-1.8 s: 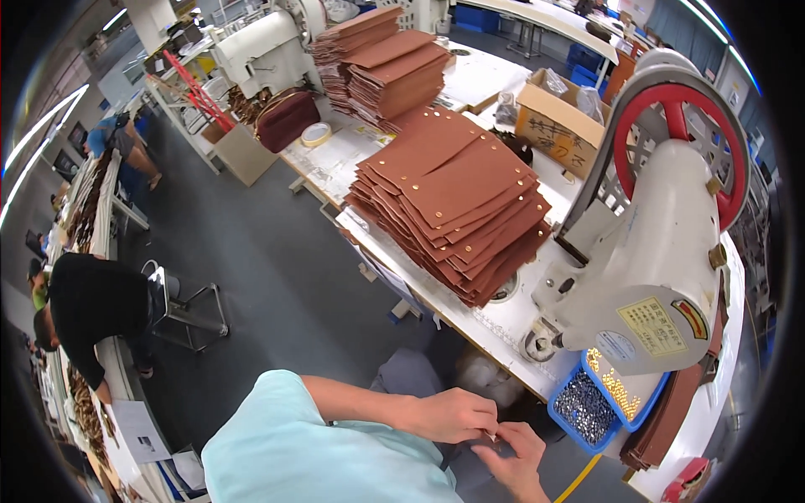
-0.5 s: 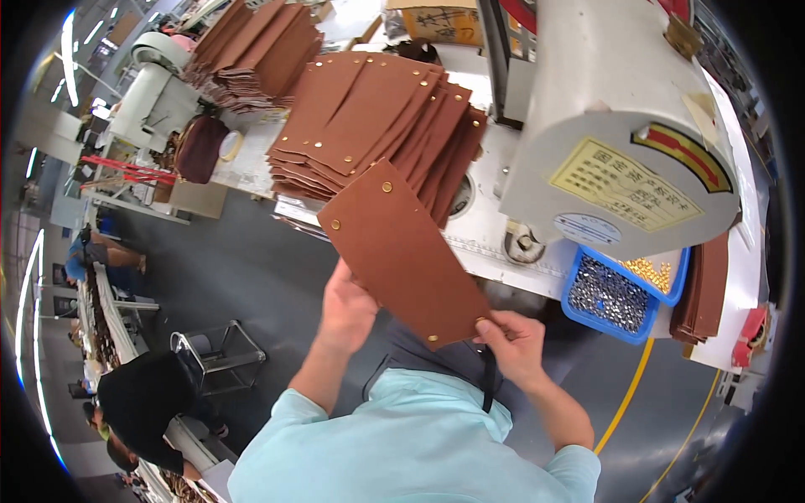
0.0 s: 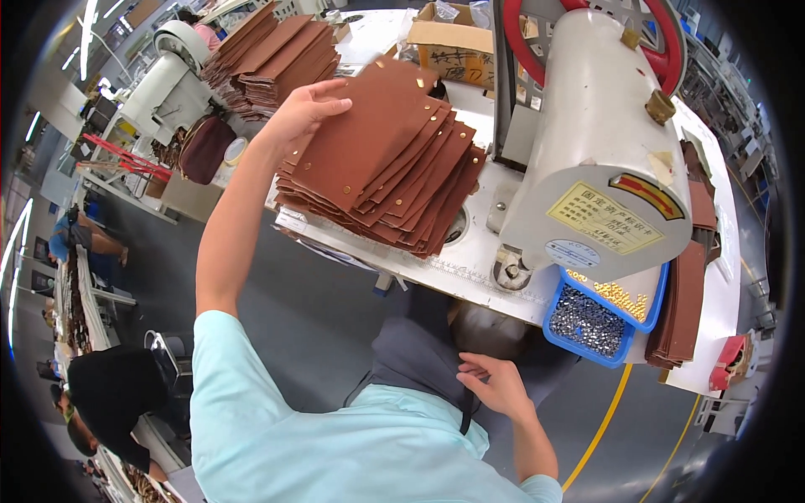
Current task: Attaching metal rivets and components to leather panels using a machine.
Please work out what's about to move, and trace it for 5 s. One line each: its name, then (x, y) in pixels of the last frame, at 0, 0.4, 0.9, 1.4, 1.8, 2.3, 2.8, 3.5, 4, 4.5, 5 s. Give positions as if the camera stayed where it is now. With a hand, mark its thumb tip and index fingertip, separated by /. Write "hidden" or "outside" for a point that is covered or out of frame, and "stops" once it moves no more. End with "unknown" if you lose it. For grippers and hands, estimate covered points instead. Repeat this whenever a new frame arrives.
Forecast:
brown leather panel with gold rivets: (365, 132) (406, 174) stops
brown leather panel with corner holes: (686, 299) (686, 299) (690, 293) (621, 364) (536, 368) (531, 356) (539, 359) (543, 360) (530, 340) (528, 348) (529, 346)
left hand: (344, 102)/(346, 88) (413, 283)/(414, 284) (469, 373)/(474, 358) (547, 370)/(566, 336) (518, 348)/(527, 336) (518, 327)/(527, 321) (529, 343)/(542, 333) (519, 360)/(527, 353) (508, 379)/(516, 375) (503, 380)/(511, 381) (501, 387)/(510, 384)
right hand: (461, 379)/(464, 357) (663, 339)/(672, 333) (671, 313)/(704, 298) (591, 390)/(594, 374) (602, 284)/(607, 278) (598, 281)/(599, 277) (542, 347)/(550, 341) (564, 321)/(567, 315) (535, 378)/(531, 371) (521, 386)/(517, 386) (535, 377)/(531, 377)

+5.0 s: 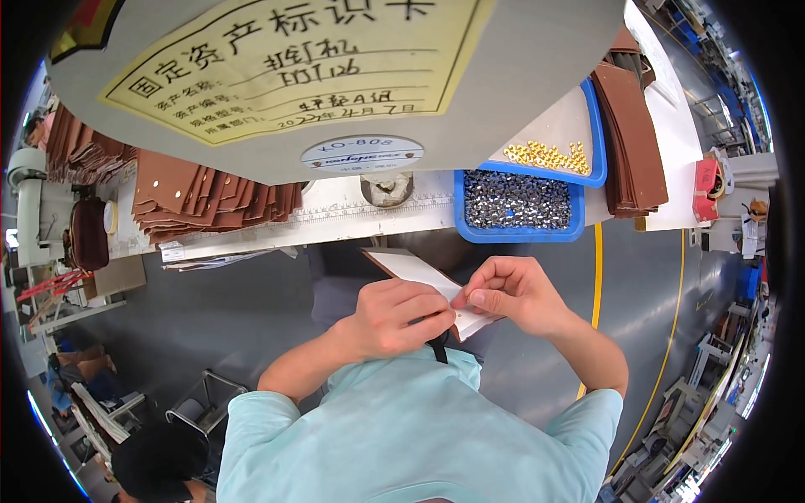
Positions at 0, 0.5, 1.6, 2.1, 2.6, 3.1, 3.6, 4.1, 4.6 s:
brown leather panel with corner holes: (425, 284) (429, 295) (415, 295) (437, 299) (448, 317) (443, 307) (428, 284) (435, 279) (426, 285)
left hand: (440, 320)/(446, 315) (439, 322)/(448, 318) (439, 325)/(446, 325) (442, 322)/(448, 319) (446, 326)/(456, 310) (450, 307)/(467, 257) (419, 294)/(433, 246) (413, 267)/(426, 240) (429, 286)/(436, 269)
right hand: (472, 297)/(469, 296) (471, 301)/(472, 300) (461, 319)/(458, 316) (460, 329)/(462, 315) (463, 322)/(463, 311) (453, 303)/(448, 296) (478, 121)/(471, 112) (471, 224)/(471, 218) (444, 273)/(446, 262)

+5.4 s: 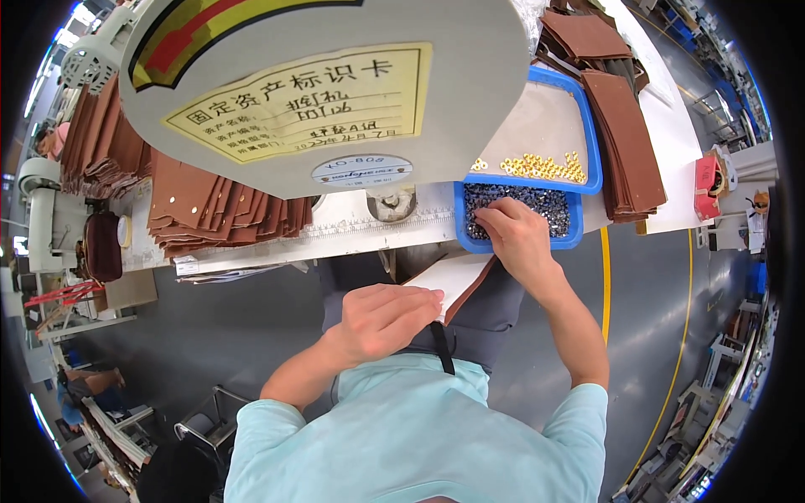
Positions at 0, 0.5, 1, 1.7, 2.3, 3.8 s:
brown leather panel with corner holes: (449, 283) (441, 291) (440, 297) (447, 306) (458, 305) (449, 295)
left hand: (430, 309)/(436, 305) (434, 325)/(436, 328) (430, 328)/(434, 325) (428, 325)/(434, 316) (436, 329)/(438, 322) (453, 345)/(438, 318)
right hand: (484, 220)/(482, 212) (475, 284)/(470, 279) (455, 316)/(449, 310) (463, 323)/(456, 313) (452, 339)/(456, 316) (456, 319)/(463, 321)

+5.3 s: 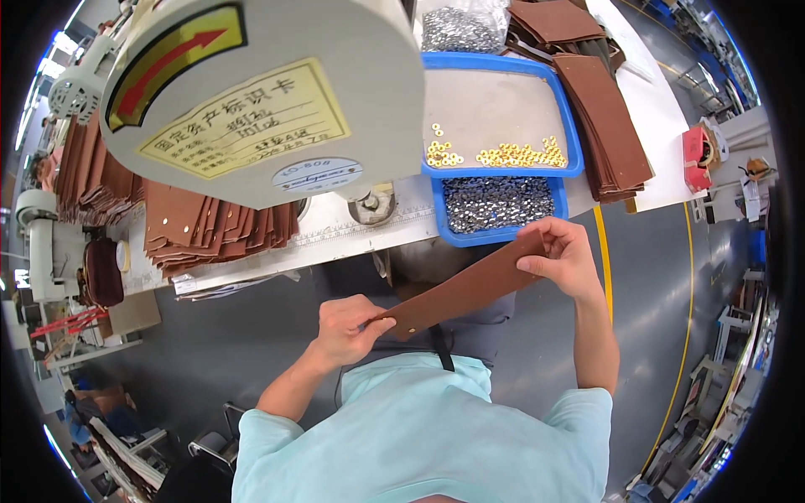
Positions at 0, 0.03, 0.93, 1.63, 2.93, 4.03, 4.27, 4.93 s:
brown leather panel with corner holes: (463, 288) (465, 286) (426, 277) (430, 286) (422, 290) (406, 299) (421, 306) (425, 312)
left hand: (390, 319)/(387, 314) (394, 322)/(389, 314) (407, 259)/(413, 245) (424, 259)/(437, 241) (434, 305)/(436, 301) (432, 313)/(434, 311) (436, 319)/(437, 312) (448, 336)/(447, 275)
right hand: (520, 263)/(522, 240) (520, 262)/(522, 240) (439, 126)/(437, 117) (444, 262)/(443, 254) (473, 246)/(470, 240) (450, 308)/(441, 302) (451, 320)/(444, 310) (454, 322)/(448, 312)

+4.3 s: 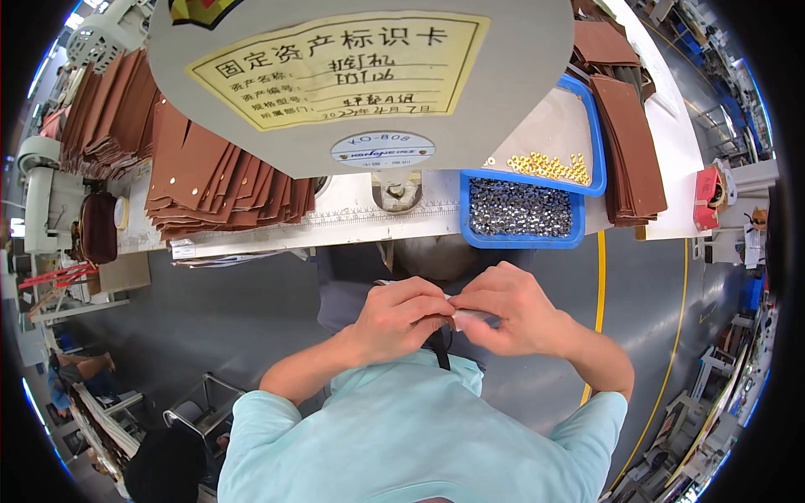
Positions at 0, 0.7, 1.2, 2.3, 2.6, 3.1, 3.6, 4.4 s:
brown leather panel with corner holes: (434, 302) (436, 308) (417, 304) (428, 276) (441, 291) (433, 298) (424, 298) (433, 294)
left hand: (445, 316)/(450, 310) (456, 336)/(467, 274) (459, 340)/(461, 311) (418, 269)/(428, 251) (419, 264)/(432, 241) (432, 277)/(444, 256) (431, 290)/(440, 267) (429, 301)/(438, 287)
right hand: (462, 319)/(457, 308) (463, 322)/(461, 311) (469, 328)/(462, 316) (487, 133)/(496, 131) (462, 234)/(468, 226) (453, 270)/(456, 258) (447, 282)/(454, 265) (461, 278)/(463, 267)

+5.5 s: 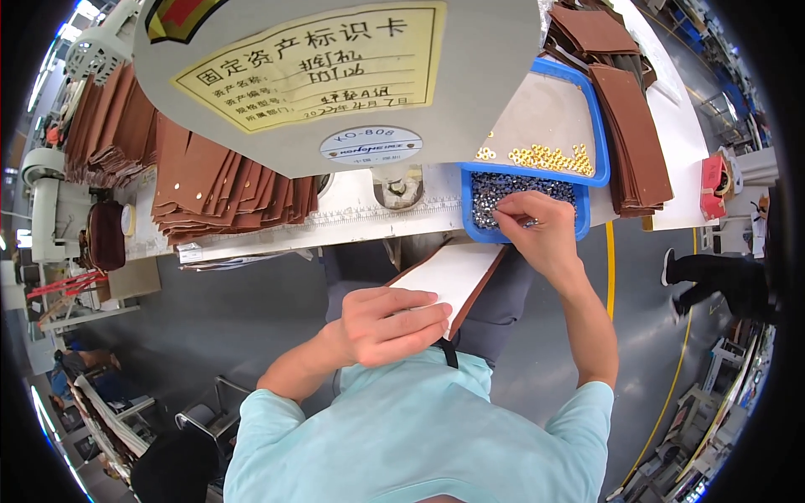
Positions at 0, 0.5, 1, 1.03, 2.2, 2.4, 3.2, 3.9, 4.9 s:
brown leather panel with corner holes: (448, 279) (445, 289) (436, 295) (435, 295) (443, 336) (443, 336) (458, 322) (446, 297) (288, 245)
left hand: (434, 320)/(438, 322) (442, 330)/(436, 337) (443, 328)/(438, 335) (443, 327)/(438, 335) (446, 328)/(451, 321) (442, 329)/(450, 310) (458, 345)/(458, 321) (433, 301)/(425, 277) (249, 262)/(257, 244)
right hand: (500, 213)/(501, 206) (470, 316)/(466, 310) (459, 324)/(451, 318) (460, 324)/(450, 317) (457, 347)/(459, 326) (457, 345)/(457, 327) (464, 339)/(460, 328) (467, 312)/(464, 299) (362, 315)/(355, 309)

